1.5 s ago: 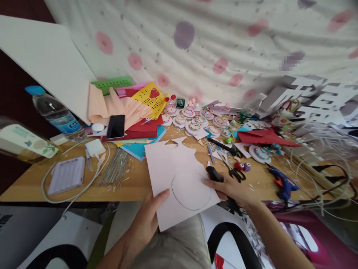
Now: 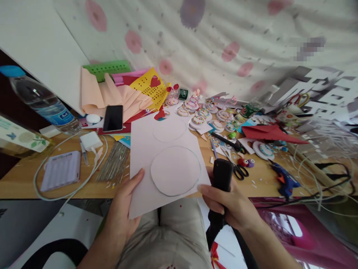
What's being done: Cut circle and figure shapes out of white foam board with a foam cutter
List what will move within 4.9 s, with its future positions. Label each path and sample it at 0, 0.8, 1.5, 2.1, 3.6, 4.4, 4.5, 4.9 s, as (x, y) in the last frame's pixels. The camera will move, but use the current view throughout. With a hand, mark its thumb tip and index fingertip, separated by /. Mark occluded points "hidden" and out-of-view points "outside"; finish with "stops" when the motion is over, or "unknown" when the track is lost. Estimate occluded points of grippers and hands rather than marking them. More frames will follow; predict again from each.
white foam board sheet: (167, 158) (158, 142) (164, 173) (164, 170) hidden (168, 171) stops
black foam cutter knife: (220, 187) (214, 185) (234, 171) (221, 181) (217, 186) (213, 193) stops
left hand: (147, 169)/(148, 162) (144, 168)/(140, 158) (155, 188)/(140, 174) (184, 222)/(182, 186) unknown
right hand: (198, 186)/(202, 188) (192, 184)/(205, 188) (238, 155)/(241, 170) (218, 166)/(225, 180) (212, 173)/(221, 189) (203, 182)/(213, 197) (202, 186)/(212, 201) (207, 179)/(214, 196)

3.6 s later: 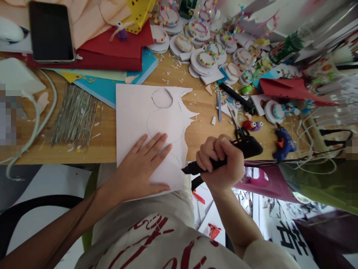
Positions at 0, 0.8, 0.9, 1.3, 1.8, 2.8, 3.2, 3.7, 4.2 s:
white foam board sheet: hidden (153, 133) (153, 133) (154, 134) (154, 135) (153, 134) (154, 135) (155, 135) (157, 148)
black foam cutter knife: (221, 158) (213, 166) (212, 170) (212, 167) (217, 175) (208, 164) (209, 173) (210, 190) (209, 182)
right hand: (218, 140)/(224, 160) (201, 151)/(211, 170) (199, 157)/(210, 175) (206, 147)/(213, 167) (213, 155)/(217, 177) (195, 151)/(206, 167) (197, 159)/(209, 177) (198, 173)/(209, 194) (199, 172)/(208, 192)

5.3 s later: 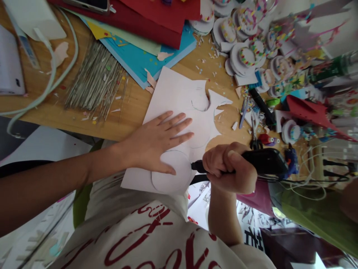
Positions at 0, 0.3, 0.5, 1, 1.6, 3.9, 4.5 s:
white foam board sheet: (173, 136) (174, 137) (174, 138) (173, 139) (182, 146) (180, 148) (167, 130)
black foam cutter knife: (238, 164) (241, 187) (236, 165) (240, 170) (245, 179) hidden (202, 89)
right hand: (227, 151)/(234, 170) (224, 181)/(230, 195) (218, 158)/(229, 176) (224, 161)/(236, 178) (230, 174)/(237, 189) unknown

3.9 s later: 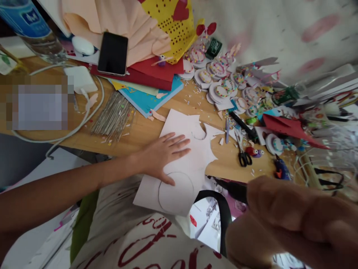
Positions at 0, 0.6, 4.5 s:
white foam board sheet: (176, 163) (164, 148) (167, 160)
black foam cutter knife: hidden (189, 118) (207, 112)
left hand: (176, 187)/(190, 151) (156, 154)/(158, 133) (172, 177)/(169, 169)

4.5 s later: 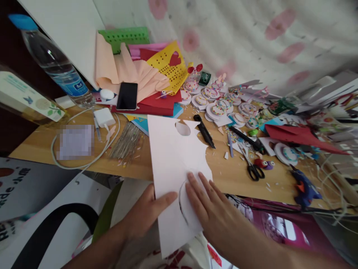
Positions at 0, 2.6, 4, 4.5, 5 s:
white foam board sheet: (175, 176) (125, 147) (177, 184) (168, 177) (176, 178)
black foam cutter knife: (204, 132) (227, 129) (237, 176) (283, 213) (287, 219)
white foam circle: (193, 203) (183, 122) stops
left hand: (180, 191)/(178, 184) (118, 170)/(128, 178) (171, 186)/(166, 188) (155, 184)/(155, 184) (162, 187)/(152, 207)
right hand: (208, 211)/(188, 186) (225, 135)/(221, 132) (217, 160)/(222, 154) (244, 180)/(251, 174) (247, 185)/(253, 181)

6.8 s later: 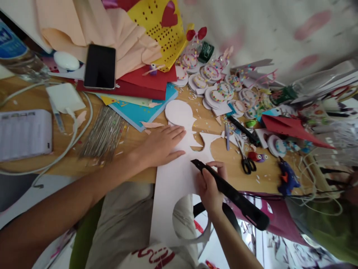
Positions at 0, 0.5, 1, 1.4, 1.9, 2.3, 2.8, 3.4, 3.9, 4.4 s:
white foam board sheet: (179, 179) (179, 174) (170, 175) (170, 178) (169, 175) (173, 171) (175, 167) stops
black foam cutter knife: hidden (227, 189) (215, 191) (214, 207) (214, 213) (218, 207) (212, 213) (202, 214) (203, 221) (216, 218)
left hand: (185, 155)/(185, 134) (184, 142)/(184, 128) (168, 144)/(166, 127) (175, 148)/(176, 132) (166, 138)/(172, 131) (169, 163)/(161, 170) (167, 167)/(156, 177) (166, 166)/(153, 176) stops

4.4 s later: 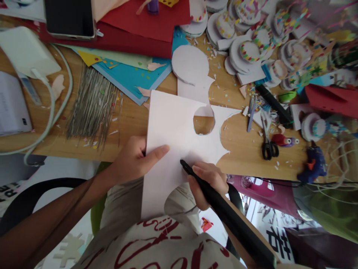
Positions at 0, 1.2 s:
black foam cutter knife: (227, 213) (248, 205)
left hand: (168, 149)/(150, 162) (165, 151)/(157, 162)
right hand: (190, 175)/(192, 174) (201, 174)/(203, 172)

